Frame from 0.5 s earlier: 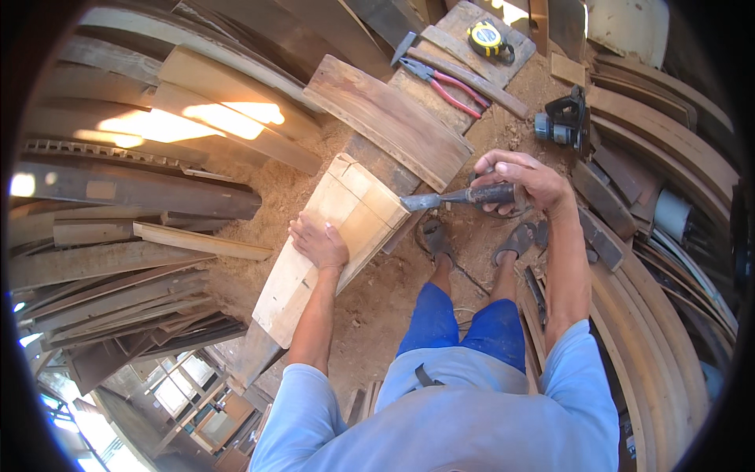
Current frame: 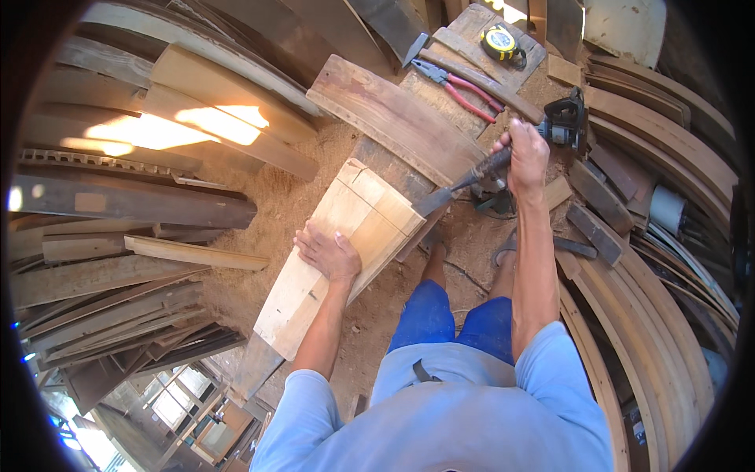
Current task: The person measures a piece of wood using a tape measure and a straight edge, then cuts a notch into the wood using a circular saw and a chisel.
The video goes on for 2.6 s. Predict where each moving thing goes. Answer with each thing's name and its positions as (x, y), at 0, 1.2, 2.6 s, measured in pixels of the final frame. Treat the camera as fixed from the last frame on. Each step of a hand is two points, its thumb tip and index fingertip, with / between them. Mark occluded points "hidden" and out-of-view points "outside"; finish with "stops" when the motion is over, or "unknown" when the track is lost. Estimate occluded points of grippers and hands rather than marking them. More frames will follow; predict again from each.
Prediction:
wide chisel with dark handle: (468, 179) (455, 195) (459, 220)
pale wooden block with scored cuts: (337, 256) (322, 262) (314, 279)
left hand: (339, 236)/(306, 225) (405, 191)/(377, 155) (391, 272)/(361, 227)
right hand: (515, 121)/(505, 131) (479, 179)/(492, 162) (473, 262)/(480, 236)

